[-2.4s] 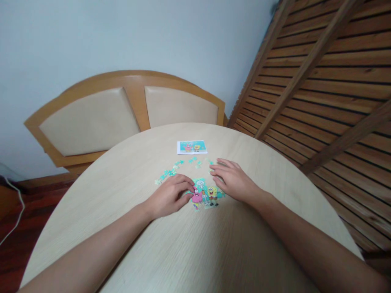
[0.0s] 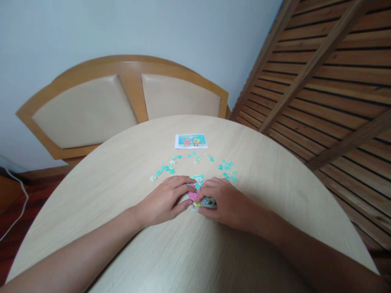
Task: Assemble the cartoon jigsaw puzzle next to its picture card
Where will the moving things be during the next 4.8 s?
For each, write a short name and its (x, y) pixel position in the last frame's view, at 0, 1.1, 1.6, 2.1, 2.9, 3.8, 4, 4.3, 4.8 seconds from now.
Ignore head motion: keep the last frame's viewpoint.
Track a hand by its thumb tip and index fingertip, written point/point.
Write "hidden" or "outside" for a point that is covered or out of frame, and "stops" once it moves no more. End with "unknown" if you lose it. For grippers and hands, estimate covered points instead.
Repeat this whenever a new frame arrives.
teal jigsaw piece: (226, 176) (226, 176) (226, 176) (225, 176) (222, 181) (216, 193) hidden hidden hidden
left hand: (192, 202)/(198, 194) (193, 202)/(198, 194) (191, 200)/(197, 193) (192, 199)/(194, 195) (196, 221)/(209, 206) stops
right hand: (198, 208)/(196, 203) (208, 210)/(208, 213) (233, 172)/(232, 172) (227, 176)/(223, 175) (223, 183)/(221, 181) (221, 190)/(212, 195) (218, 188)/(208, 191) (216, 186)/(206, 183) (214, 188)/(205, 181)

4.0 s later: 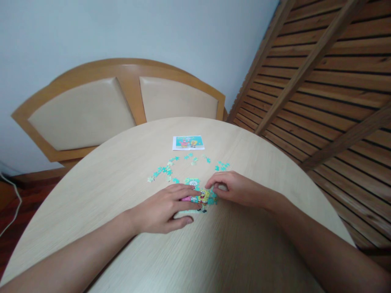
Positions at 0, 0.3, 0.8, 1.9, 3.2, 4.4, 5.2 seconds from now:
turquoise patterned jigsaw piece: hidden hidden hidden hidden (159, 174) (181, 182) hidden
left hand: (192, 222)/(207, 209) (192, 221)/(206, 210) (192, 221)/(207, 209) (171, 178)/(168, 168) (164, 174)/(166, 175) (178, 181)/(179, 183) (190, 208)/(200, 201)
right hand: (214, 189)/(205, 191) (212, 187)/(203, 183) (211, 188)/(202, 182) (218, 175)/(214, 163) (204, 210)/(193, 191) (199, 199)/(191, 186) (210, 202)/(209, 197)

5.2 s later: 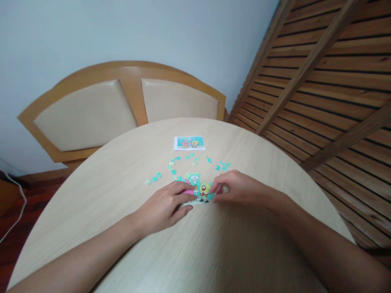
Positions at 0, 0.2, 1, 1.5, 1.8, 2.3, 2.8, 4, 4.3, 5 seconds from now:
teal jigsaw piece: (211, 196) (212, 197) (210, 197) (200, 203) (199, 202) (199, 200) (199, 200) (197, 200) (191, 195) (188, 200)
left hand: (192, 207)/(201, 200) (192, 208)/(201, 201) (191, 206)/(199, 196) (196, 205)/(198, 207) (196, 204)/(198, 206) (196, 205)/(196, 206) (196, 204)/(196, 205) (193, 200)/(197, 200) (188, 193)/(193, 196) (187, 196)/(190, 199)
right hand: (211, 201)/(210, 196) (213, 204)/(213, 199) (212, 200)/(209, 197) (201, 205)/(197, 201) (201, 205)/(195, 200) (201, 203)/(193, 195) (202, 202)/(194, 194) (199, 209)/(202, 202) (200, 205)/(198, 202) (206, 206)/(201, 204)

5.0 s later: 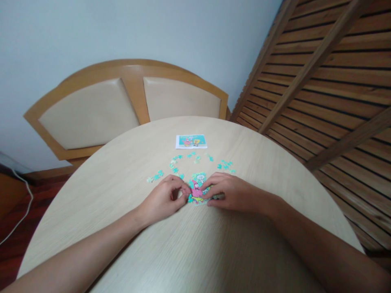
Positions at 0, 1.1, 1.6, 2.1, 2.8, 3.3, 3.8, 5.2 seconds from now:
left hand: (188, 194)/(191, 197) (189, 201)/(193, 195) (191, 200)/(190, 202) (179, 181)/(182, 179) (169, 171)/(170, 170) (169, 170)/(171, 168) (165, 170)/(164, 170) (165, 174)/(169, 172)
right hand: (207, 205)/(202, 203) (207, 205)/(201, 205) (207, 205)/(202, 204) (208, 194)/(202, 191) (226, 167)/(222, 166) (226, 167)/(222, 166) (226, 167)/(222, 167) (237, 171)/(233, 169)

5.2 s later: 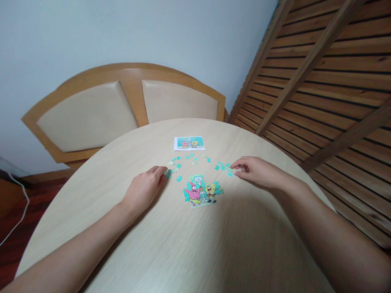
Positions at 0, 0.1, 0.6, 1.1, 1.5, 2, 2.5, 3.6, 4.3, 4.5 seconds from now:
partly assembled cartoon puzzle: (202, 191) (202, 191) (202, 191) (193, 191) stops
teal jigsaw piece: (230, 174) (230, 174) (228, 173) (218, 186) (219, 191) (221, 194) (222, 196) (218, 198) (217, 187) (216, 188)
left hand: (163, 176)/(167, 173) (164, 176)/(169, 171) (188, 208)/(200, 196) (185, 203)/(190, 199) (186, 206)/(192, 198) stops
right hand: (235, 172)/(231, 170) (234, 172)/(230, 171) (219, 173)/(214, 170) (223, 186)/(215, 186) (223, 193)/(214, 188) (225, 196)/(218, 193) (227, 201)/(225, 197) (223, 203)/(218, 196) (220, 191)/(216, 186) (221, 192)/(216, 187)

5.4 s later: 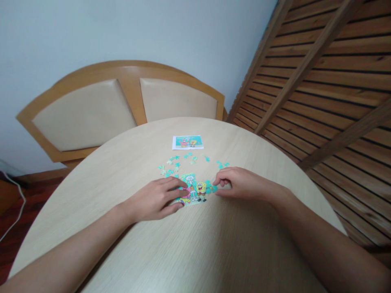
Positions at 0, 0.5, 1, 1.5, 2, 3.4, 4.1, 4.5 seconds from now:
left hand: (183, 206)/(191, 197) (175, 185)/(180, 179) (170, 177)/(170, 175) (175, 183)/(180, 175) (171, 179)/(177, 177) (176, 181)/(175, 182) (196, 206)/(193, 199) (191, 210)/(200, 196)
right hand: (218, 192)/(216, 190) (217, 193)/(216, 187) (217, 192)/(217, 187) (217, 192)/(217, 187) (217, 191)/(217, 187) (215, 189)/(217, 188) (196, 199)/(199, 201) (209, 188)/(206, 191)

